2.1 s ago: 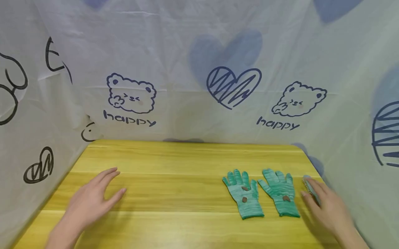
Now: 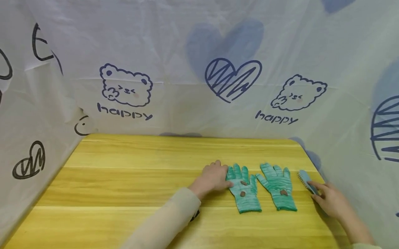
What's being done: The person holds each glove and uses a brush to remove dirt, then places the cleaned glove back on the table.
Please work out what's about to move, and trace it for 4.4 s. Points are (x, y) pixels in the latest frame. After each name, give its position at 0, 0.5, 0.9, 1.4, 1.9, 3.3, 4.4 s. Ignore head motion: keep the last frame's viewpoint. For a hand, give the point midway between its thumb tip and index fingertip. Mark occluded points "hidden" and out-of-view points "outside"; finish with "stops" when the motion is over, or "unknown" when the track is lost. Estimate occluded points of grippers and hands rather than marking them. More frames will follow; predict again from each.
green knit glove: (243, 189) (238, 188) (237, 187) (237, 188) (236, 187) (229, 182) (212, 164)
light blue scrub brush: (310, 185) (308, 183) (308, 183) (308, 183) (308, 183) (308, 183) (283, 157)
round brown dirt clump: (243, 194) (235, 191) (233, 189) (233, 190) (232, 188) (227, 182) (208, 167)
oblong brown dirt clump: (244, 183) (240, 182) (240, 181) (240, 181) (240, 180) (235, 175) (215, 155)
left hand: (227, 174) (226, 173) (227, 167) (227, 173) (230, 173) (229, 170) (209, 153)
right hand: (303, 185) (303, 185) (302, 185) (302, 184) (302, 184) (303, 184) (276, 161)

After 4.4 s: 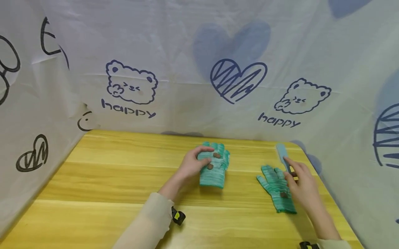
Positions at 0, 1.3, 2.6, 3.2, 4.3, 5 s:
green knit glove: (214, 164) (194, 158) stops
light blue scrub brush: (285, 159) (207, 158) (205, 165) (208, 162) (203, 167) (203, 167)
round brown dirt clump: (210, 167) (192, 161) hidden (196, 160) (199, 210) (199, 210)
oblong brown dirt clump: (217, 155) (193, 147) (197, 148) stops
left hand: (211, 153) (187, 147) stops
right hand: (278, 163) (208, 163) (207, 168) (210, 166) (206, 170) (207, 170)

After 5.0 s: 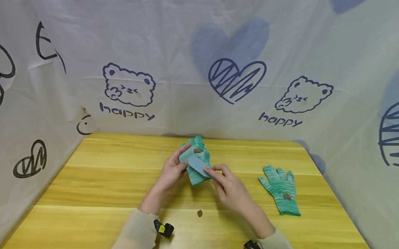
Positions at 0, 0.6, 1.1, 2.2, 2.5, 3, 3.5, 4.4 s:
light blue scrub brush: (203, 169) (208, 166) (214, 163) (203, 168) (204, 167) (209, 163) (215, 161) (219, 158)
right hand: (207, 172) (211, 169) (216, 166) (207, 172) (208, 170) (212, 167) (217, 164) (219, 162)

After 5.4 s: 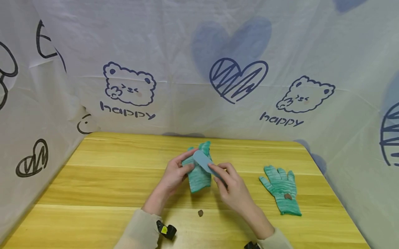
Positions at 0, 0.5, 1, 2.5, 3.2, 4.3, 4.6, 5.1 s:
light blue scrub brush: (207, 165) (210, 162) (215, 160) (214, 160) (215, 160) (207, 166) (208, 164) (214, 161)
oblong brown dirt clump: hidden hidden (197, 153) hidden (209, 180) stops

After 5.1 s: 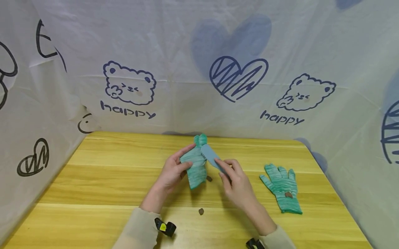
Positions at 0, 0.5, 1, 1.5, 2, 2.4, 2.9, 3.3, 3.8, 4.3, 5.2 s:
green knit glove: (196, 163) (196, 163) (197, 162) (196, 160) (196, 159) (194, 158) (194, 156) (193, 154) (190, 152) (190, 153) (197, 158)
light blue scrub brush: (214, 160) (224, 156) (217, 158) (206, 165) (204, 167) (207, 165) (208, 163) (211, 161) (215, 160) (223, 155) (214, 160)
left hand: (193, 152) (191, 151) (191, 150) (190, 150) (190, 149) (189, 149) (188, 148) (186, 147) (183, 145) (181, 145) (190, 150)
right hand: (215, 164) (223, 160) (217, 162) (208, 169) (207, 170) (209, 168) (211, 167) (213, 166) (216, 164) (221, 161) (209, 171)

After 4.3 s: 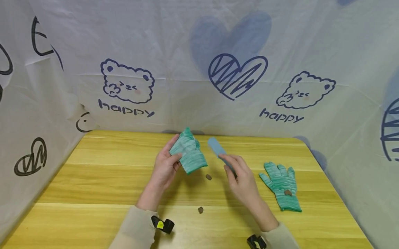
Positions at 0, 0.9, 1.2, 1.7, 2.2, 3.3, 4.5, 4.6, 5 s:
green knit glove: (189, 151) (196, 157) (198, 159) (198, 159) (199, 158) (211, 160) (226, 154) (224, 155) (219, 158)
light blue scrub brush: (222, 154) (213, 158) (211, 159) (209, 160) (209, 161) (226, 152) (235, 147) (232, 147) (227, 149)
left hand: (180, 144) (189, 148) (191, 149) (192, 149) (194, 150) (191, 146) (214, 161) (214, 160) (210, 156)
right hand: (220, 159) (208, 169) (206, 172) (203, 175) (206, 173) (222, 160) (231, 155) (229, 155) (225, 158)

